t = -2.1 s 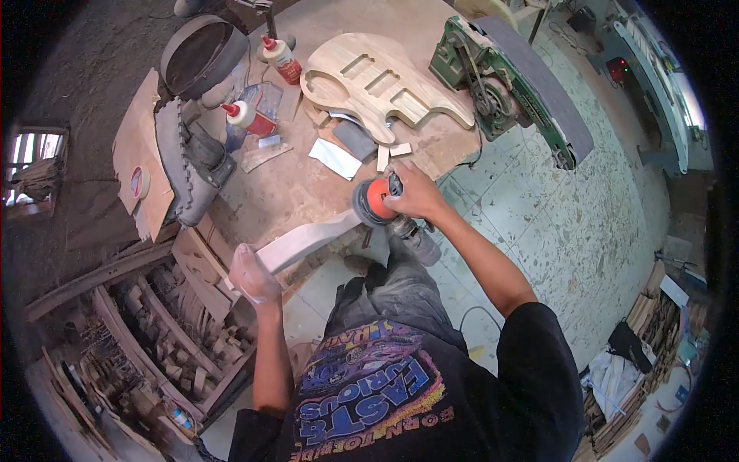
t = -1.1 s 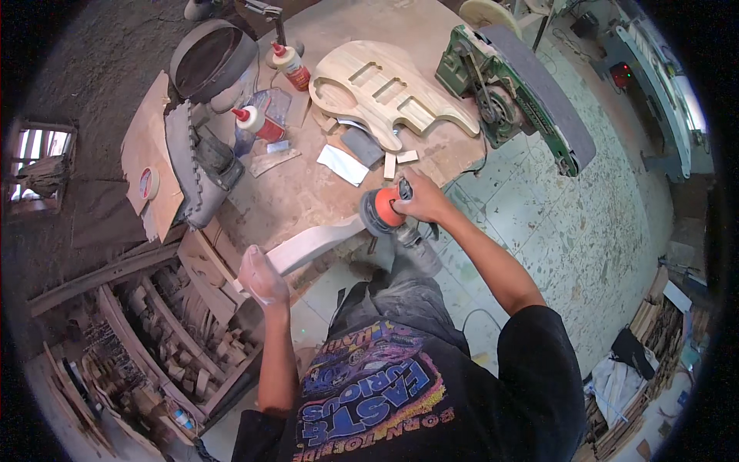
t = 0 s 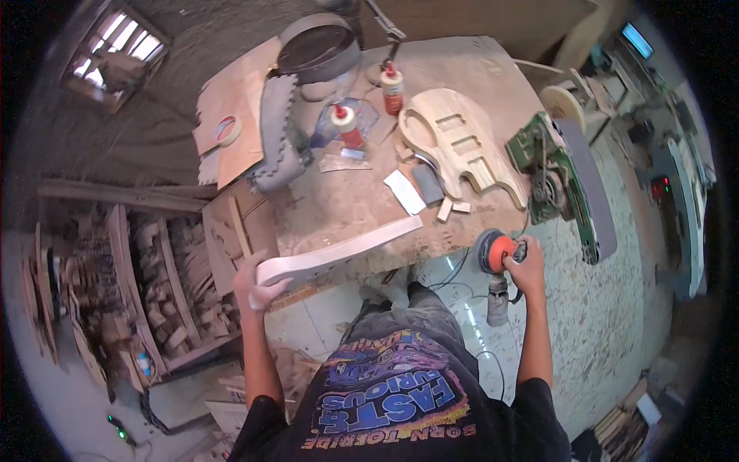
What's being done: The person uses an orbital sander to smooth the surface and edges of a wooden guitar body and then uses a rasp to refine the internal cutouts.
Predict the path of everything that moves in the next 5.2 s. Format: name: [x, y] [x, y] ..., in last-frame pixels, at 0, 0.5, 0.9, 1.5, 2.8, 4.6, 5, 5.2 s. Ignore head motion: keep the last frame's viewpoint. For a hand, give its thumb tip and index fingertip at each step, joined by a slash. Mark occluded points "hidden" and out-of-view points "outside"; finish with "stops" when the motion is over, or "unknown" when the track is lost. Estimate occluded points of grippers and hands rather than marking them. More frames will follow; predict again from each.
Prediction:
orange orbital sander: [499, 253] [493, 242] [488, 236] [483, 238] [436, 223] [502, 250] [474, 263] [456, 250]
pale pinkish guitar body with three slots: [336, 254] [323, 262] [319, 265] [309, 262] [321, 229] [380, 236] [350, 242] [336, 235]
left hand: [283, 275]/[264, 253] [291, 293]/[305, 270] [303, 288]/[322, 260] [348, 243]/[341, 222] [309, 268]/[305, 277] [372, 218]/[363, 205] [340, 225]/[329, 222] [317, 222]/[306, 218]
right hand: [510, 259]/[521, 242] [508, 248]/[517, 230] [504, 241]/[513, 224] [498, 243]/[508, 224] [464, 229]/[461, 190] [531, 257]/[528, 204] [497, 284]/[486, 239] [481, 276]/[468, 234]

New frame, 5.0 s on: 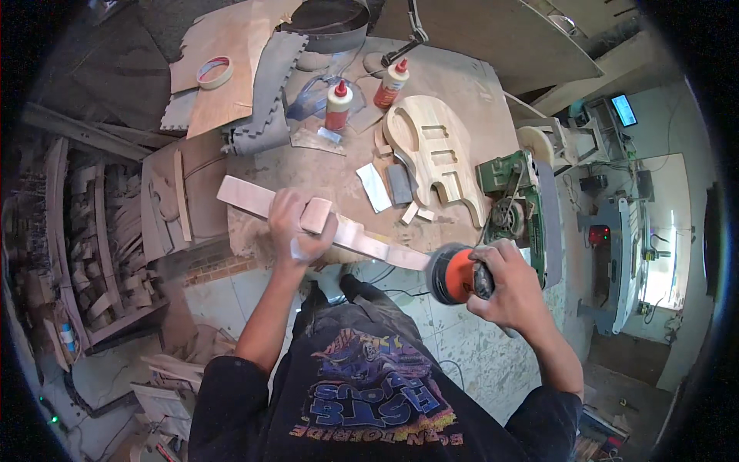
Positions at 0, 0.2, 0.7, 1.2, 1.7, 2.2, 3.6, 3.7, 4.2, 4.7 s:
orange orbital sander: [460, 275] [443, 259] [424, 263] [398, 260] [398, 265] [400, 263] [414, 274] [411, 271] [414, 272] [440, 278]
pale pinkish guitar body with three slots: [335, 231] [318, 220] [325, 224] [315, 225] [314, 227] [316, 226] [322, 227] [323, 226] [323, 225] [328, 223]
left hand: [326, 211]/[316, 204] [300, 201]/[289, 195] [311, 205]/[300, 196] [311, 204]/[300, 195] [310, 209]/[303, 197] [312, 207]/[305, 195] [319, 201]/[313, 191] [319, 201]/[313, 190] [317, 199]/[309, 189] [311, 199]/[303, 187]
right hand: [478, 297]/[476, 256] [461, 288]/[459, 247] [444, 288]/[430, 243] [423, 292]/[402, 246] [421, 291]/[402, 248] [422, 290]/[404, 246] [428, 289]/[414, 254] [427, 291]/[411, 252] [427, 286]/[415, 251] [454, 293]/[436, 251]

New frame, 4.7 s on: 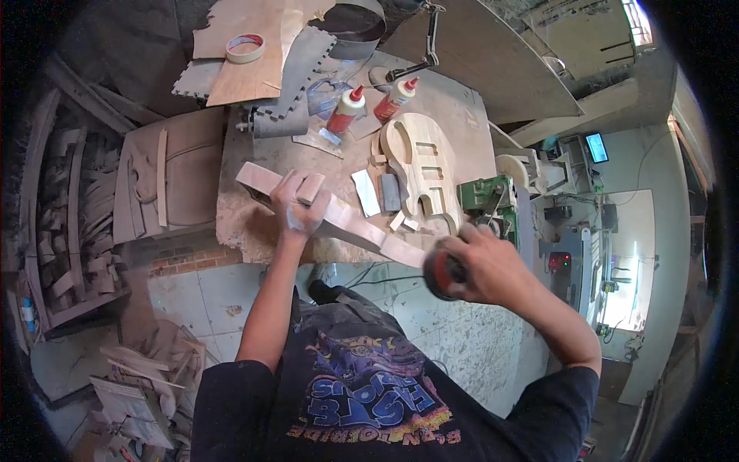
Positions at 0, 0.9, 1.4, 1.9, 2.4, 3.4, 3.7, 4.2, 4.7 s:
orange orbital sander: [443, 273] [454, 255] [444, 247] [441, 245] [442, 240] [393, 184] [392, 182] stops
pale pinkish guitar body with three slots: [336, 216] [331, 213] [317, 240] [310, 207] [347, 211] stops
left hand: [323, 191]/[315, 178] [263, 197]/[250, 187] [296, 176]/[280, 163] [349, 172]/[346, 155] [299, 238]/[268, 199] [341, 245]/[332, 247] [333, 242]/[326, 244] stops
right hand: [455, 287]/[442, 248] [466, 271]/[478, 246] [455, 257]/[465, 232] [451, 257]/[461, 231] [453, 252]/[462, 219] [400, 215]/[392, 179] [397, 211]/[391, 175] stops

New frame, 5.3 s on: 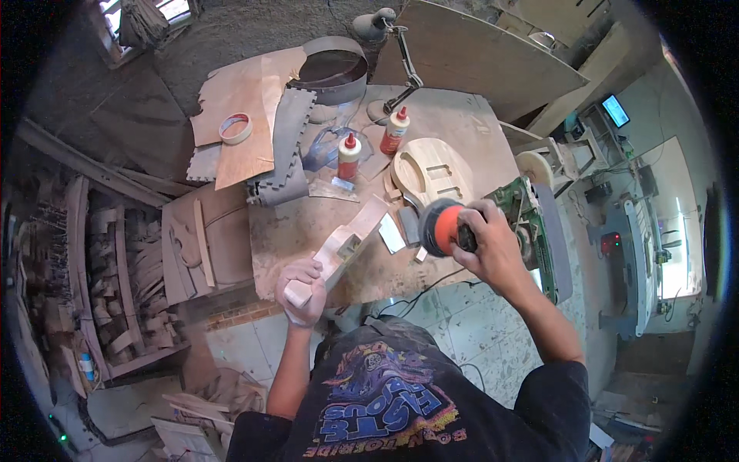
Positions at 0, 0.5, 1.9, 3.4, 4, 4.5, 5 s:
orange orbital sander: [447, 229] [424, 269] [434, 271] [484, 208] stops
pale pinkish guitar body with three slots: [341, 248] [318, 254] [265, 289] [278, 285] [282, 285] [283, 282] [277, 281]
left hand: [318, 279]/[306, 278] [291, 262]/[279, 254] [203, 308]/[214, 296] [212, 310]/[217, 300] [219, 311]/[220, 305] [221, 306]/[224, 297] [202, 294]/[213, 279]
right hand: [457, 250]/[463, 215] [426, 277]/[431, 251] [441, 278]/[446, 254] [447, 225]/[461, 209] [420, 244]/[435, 231] [413, 257]/[433, 242] [416, 307]/[421, 302]

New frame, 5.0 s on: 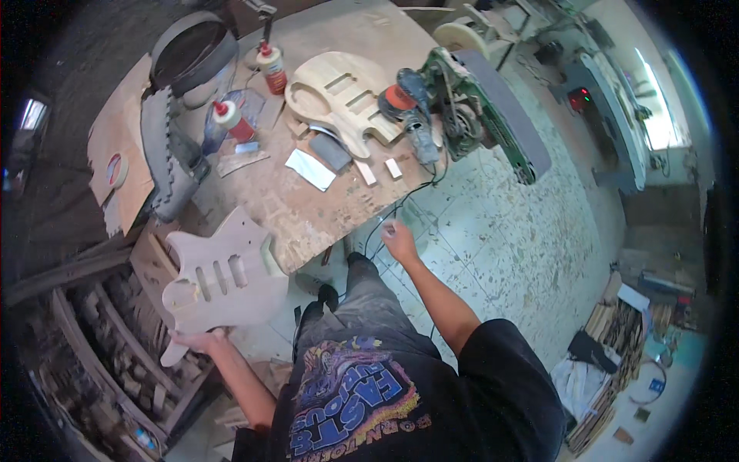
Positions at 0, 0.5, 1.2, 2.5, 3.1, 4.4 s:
pale pinkish guitar body with three slots: [225, 277] [272, 246] [262, 237] [268, 223] stops
red-handled rasp: hidden hidden [467, 123] [364, 159] [321, 205] [323, 216]
left hand: [169, 328]/[176, 307] [198, 271]/[215, 251] [278, 256]/[272, 262] [402, 129]/[403, 135] [309, 190]/[321, 180] [290, 246]/[297, 239]
right hand: [380, 233]/[384, 224] [426, 295]/[431, 294] [487, 142]/[489, 136] [443, 166]/[439, 157] [347, 240]/[334, 227] [303, 244]/[313, 242]

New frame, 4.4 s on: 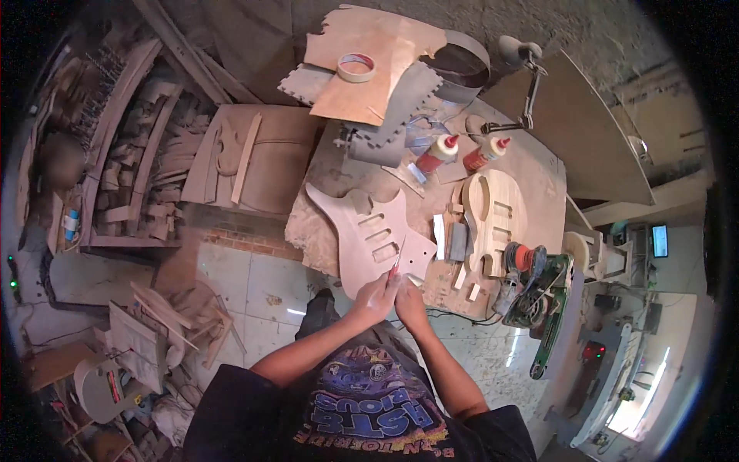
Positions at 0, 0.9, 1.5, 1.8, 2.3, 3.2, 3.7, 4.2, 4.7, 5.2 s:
pale pinkish guitar body with three slots: [374, 239] [380, 256] stops
red-handled rasp: [396, 267] [423, 261] [424, 274] [418, 276] [412, 281] [409, 279] [408, 278] [429, 282] [432, 286] [429, 290]
left hand: [398, 277]/[395, 273] [359, 238]/[343, 229] [362, 249]/[342, 228] [361, 251]/[339, 229] [362, 251]/[339, 229] [360, 250]/[340, 230] [360, 248]/[340, 229] [363, 251]/[339, 229] stops
right hand: [395, 280]/[396, 284] [394, 254]/[391, 231] [384, 257]/[376, 235] [388, 253]/[384, 235] [390, 254]/[381, 236] [386, 251]/[377, 239] [386, 256]/[379, 240] [387, 241]/[389, 242] [379, 238]/[379, 248] [382, 244]/[383, 248]

